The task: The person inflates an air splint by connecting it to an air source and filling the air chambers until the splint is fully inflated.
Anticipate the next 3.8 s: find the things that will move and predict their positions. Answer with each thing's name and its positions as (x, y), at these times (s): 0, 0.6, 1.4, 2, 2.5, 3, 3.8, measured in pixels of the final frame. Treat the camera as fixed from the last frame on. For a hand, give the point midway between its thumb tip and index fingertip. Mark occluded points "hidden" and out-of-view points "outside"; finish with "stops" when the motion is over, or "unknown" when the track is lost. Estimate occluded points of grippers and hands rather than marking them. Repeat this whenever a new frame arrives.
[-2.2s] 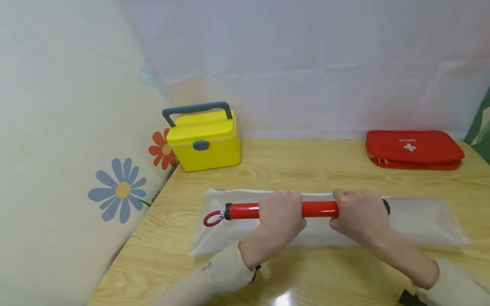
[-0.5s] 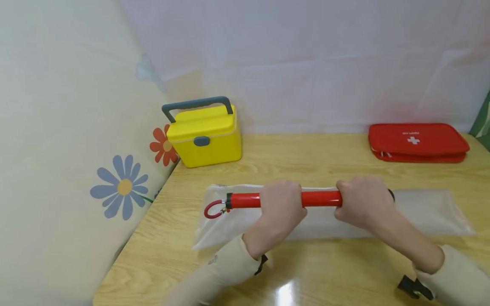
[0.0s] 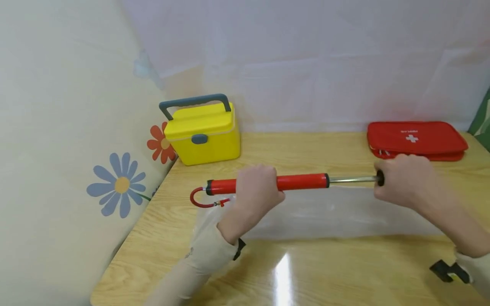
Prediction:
red hand air pump: (287, 183) (299, 198) (287, 192) (288, 190) (297, 200) (291, 192) (287, 189)
left hand: (258, 190) (273, 202) (264, 197) (263, 196) (279, 201) (265, 198) (259, 193)
right hand: (364, 181) (327, 197) (343, 186) (350, 188) (320, 195) (353, 190) (357, 181)

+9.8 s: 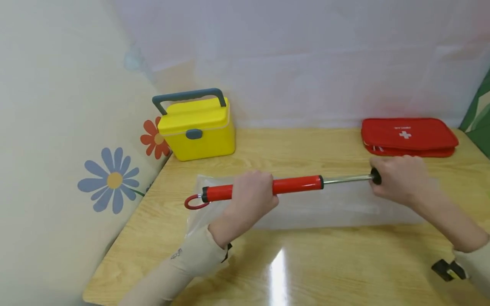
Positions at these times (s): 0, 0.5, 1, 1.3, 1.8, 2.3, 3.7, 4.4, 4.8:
red hand air pump: (282, 186) (295, 188) (299, 191) (291, 189) (282, 188) (294, 189) (299, 168) (300, 147) (296, 161)
left hand: (251, 193) (267, 194) (279, 197) (258, 195) (255, 193) (271, 195) (265, 172) (273, 153) (268, 166)
right hand: (355, 179) (333, 186) (318, 190) (341, 186) (337, 183) (317, 186) (350, 165) (330, 150) (345, 160)

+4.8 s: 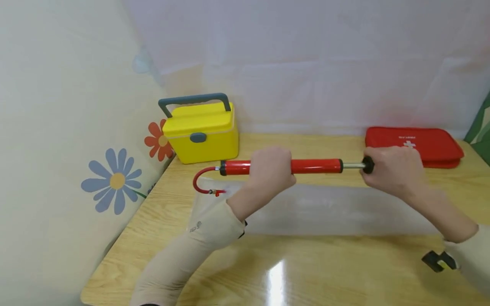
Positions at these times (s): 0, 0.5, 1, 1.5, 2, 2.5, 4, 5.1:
red hand air pump: (300, 167) (305, 166) (303, 178) (298, 186) (298, 195) (288, 194) (303, 201) (284, 193)
left hand: (272, 171) (279, 169) (274, 183) (271, 192) (267, 200) (263, 199) (274, 205) (256, 199)
right hand: (350, 167) (337, 172) (341, 180) (338, 191) (335, 195) (338, 195) (331, 199) (349, 193)

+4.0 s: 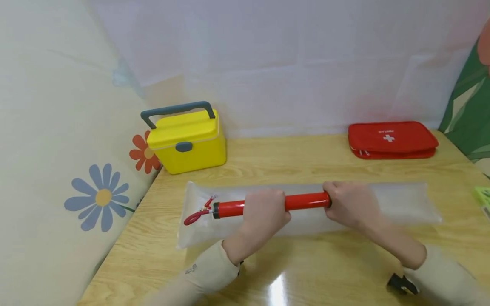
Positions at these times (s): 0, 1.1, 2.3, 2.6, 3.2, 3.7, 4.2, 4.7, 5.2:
red hand air pump: (289, 202) (270, 195) (291, 197) (287, 197) (291, 199) (289, 199) (290, 198) (287, 196) (280, 193)
left hand: (262, 208) (243, 204) (262, 204) (261, 204) (262, 206) (261, 206) (263, 205) (260, 204) (251, 202)
right hand: (315, 198) (332, 191) (325, 196) (324, 196) (324, 199) (331, 195) (313, 196) (325, 194) (329, 190)

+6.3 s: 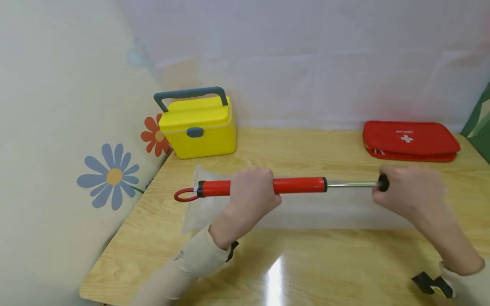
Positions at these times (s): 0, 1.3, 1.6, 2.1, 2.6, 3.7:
red hand air pump: (282, 185) (288, 191) (295, 195) (289, 193) (294, 198) (294, 196)
left hand: (253, 192) (260, 196) (267, 200) (259, 199) (276, 200) (276, 201)
right hand: (363, 186) (344, 193) (326, 198) (334, 196) (318, 198) (317, 196)

